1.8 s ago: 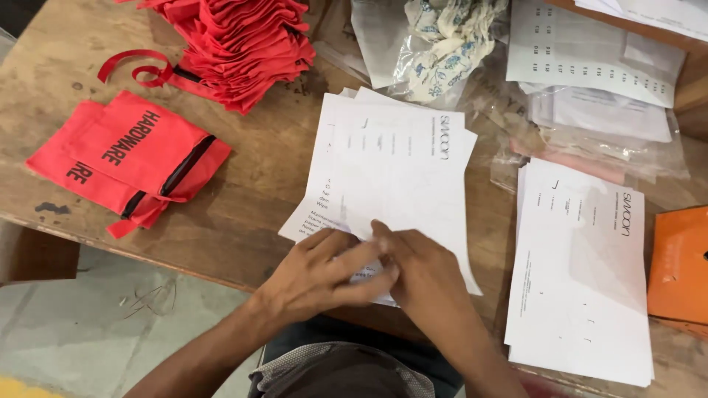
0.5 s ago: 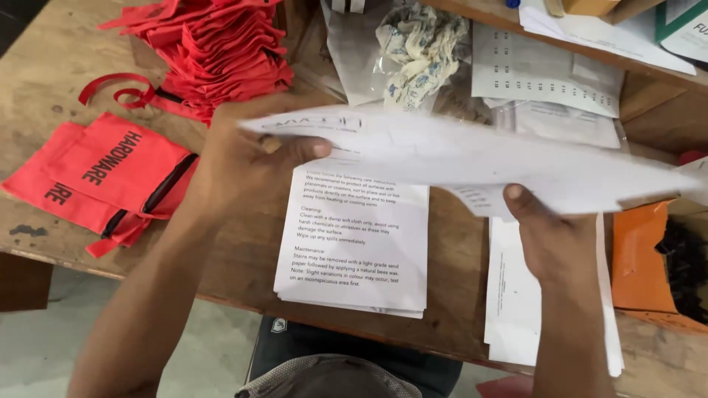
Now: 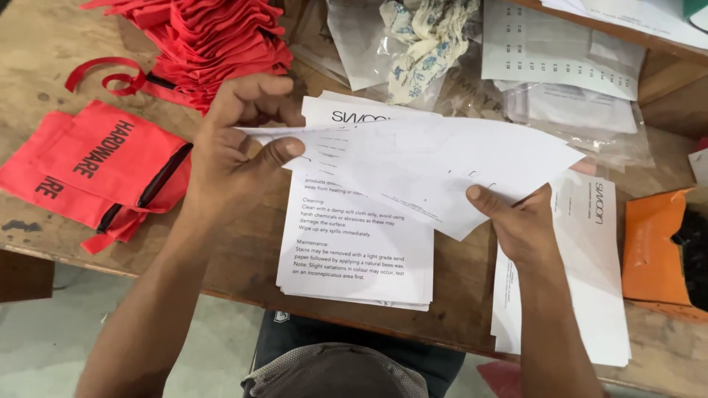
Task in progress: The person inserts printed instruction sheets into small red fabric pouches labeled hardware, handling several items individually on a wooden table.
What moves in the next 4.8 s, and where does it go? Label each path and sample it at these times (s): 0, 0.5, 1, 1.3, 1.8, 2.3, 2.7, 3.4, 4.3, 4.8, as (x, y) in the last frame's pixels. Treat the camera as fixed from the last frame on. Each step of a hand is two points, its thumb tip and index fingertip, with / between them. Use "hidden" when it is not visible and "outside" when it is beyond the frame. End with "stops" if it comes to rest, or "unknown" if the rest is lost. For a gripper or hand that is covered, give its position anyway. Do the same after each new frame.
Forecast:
white Swoon form and instruction sheet set: (426, 164) (378, 163) (400, 177) (389, 138) (377, 177) (343, 192) (343, 197) (341, 198) (338, 211) (330, 207)
left hand: (302, 145)/(283, 97) (290, 139)/(262, 109) (284, 133)/(263, 110) (258, 106)/(248, 76) (279, 156)/(278, 139) (283, 170)/(284, 144) (283, 170)/(291, 152) (278, 168)/(289, 154) (271, 167)/(282, 153) (265, 168)/(275, 154)
right hand: (473, 192)/(482, 159) (465, 188)/(472, 156) (454, 187)/(461, 164) (488, 161)/(489, 160) (457, 188)/(460, 171) (373, 259)/(337, 242) (373, 265)/(331, 252) (363, 271)/(327, 256) (341, 174)/(346, 145) (383, 249)/(387, 221)

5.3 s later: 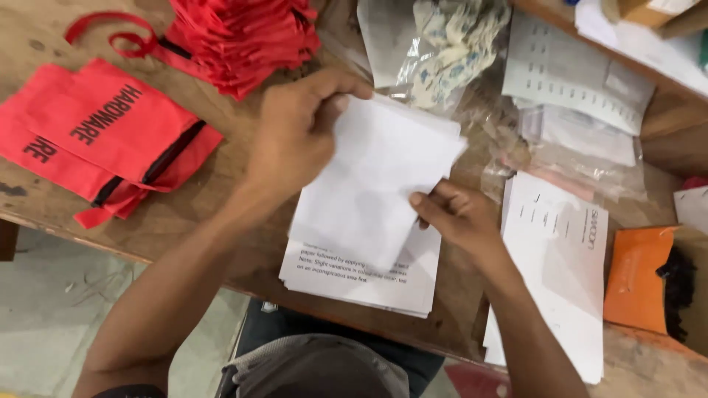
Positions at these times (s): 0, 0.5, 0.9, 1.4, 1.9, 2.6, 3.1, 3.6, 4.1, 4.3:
white Swoon form and instruction sheet set: (374, 182) (374, 161) (365, 168) (364, 167) (364, 170) (362, 164) (370, 167) (364, 164) (377, 186) (366, 182)
left hand: (333, 102)/(353, 74) (366, 247)/(366, 213) (353, 244)/(350, 223) (343, 246)/(354, 215) (346, 244)/(356, 218) (363, 232)/(361, 219) (365, 227)/(377, 210) (372, 221)/(407, 192) (370, 174)/(392, 145) (363, 141)/(363, 108)
right hand: (419, 198)/(414, 185) (411, 202)/(407, 174) (415, 219)/(383, 189) (404, 221)/(380, 190) (402, 216)/(379, 192) (403, 217)/(381, 193) (425, 243)/(416, 218) (434, 242)/(425, 214) (426, 242)/(414, 209) (407, 225)/(408, 200)

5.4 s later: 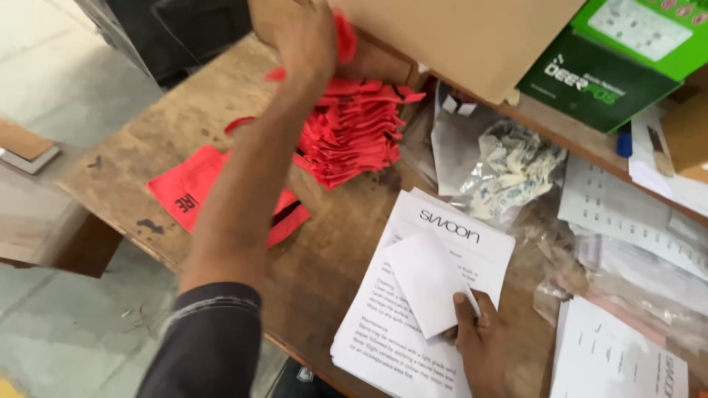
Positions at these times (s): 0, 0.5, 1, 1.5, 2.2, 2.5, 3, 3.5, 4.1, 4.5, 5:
white Swoon form and instruction sheet set: (429, 282) (488, 314) hidden hidden hidden (556, 305) (483, 381) (462, 375) (441, 380) (437, 386) (485, 372)
red HARDWARE fabric pouch: (337, 42) (495, 241) (466, 266) (470, 268) (468, 290) (436, 289) (430, 281) (436, 277) (457, 276) (475, 298) (501, 282)
left hand: (318, 17)/(314, 12) (485, 316)/(478, 307) (435, 350)/(439, 343) (497, 354)/(505, 327) (435, 341)/(439, 319) (438, 335)/(438, 317) (434, 324)/(439, 317) (446, 335)/(450, 325) (467, 340)/(480, 331) (452, 357)/(480, 351) (454, 351)/(476, 341)
right hand: (459, 297)/(453, 295) (515, 299)/(482, 288) (491, 341)/(478, 326) (481, 347)/(478, 331) (513, 331)/(508, 326) (530, 342)/(537, 329) outside outside/(470, 394) outside/(442, 383) outside/(439, 381) outside/(490, 374)

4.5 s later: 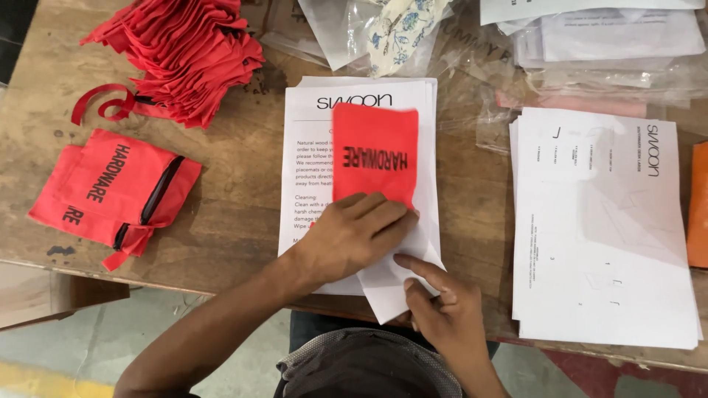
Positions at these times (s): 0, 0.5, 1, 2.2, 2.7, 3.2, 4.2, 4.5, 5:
white Swoon form and instruction sheet set: (396, 265) (429, 232) (428, 224) (457, 204) hidden hidden hidden hidden hidden
red HARDWARE fabric pouch: (374, 166) (394, 135) (396, 117) (379, 167) (359, 173) outside (116, 192) stops
white Swoon wood care sheet: (321, 182) (321, 182) (321, 182) (321, 182) (321, 182) (321, 182) (321, 182) (321, 182) (299, 177)
left hand: (385, 234)/(406, 215) (378, 228)/(389, 208) (381, 228)/(365, 197) (417, 226)/(420, 211) (398, 236)/(400, 217) outside (321, 198)/(283, 156) (316, 193)/(284, 159) (306, 188)/(298, 165)
right hand: (410, 285)/(398, 260) (436, 257)/(438, 231) (431, 249)/(426, 230) (437, 226)/(438, 225) (434, 225)/(439, 230) (371, 237)/(385, 210) (416, 264)/(435, 230) (416, 271)/(436, 237) (410, 268)/(428, 233)

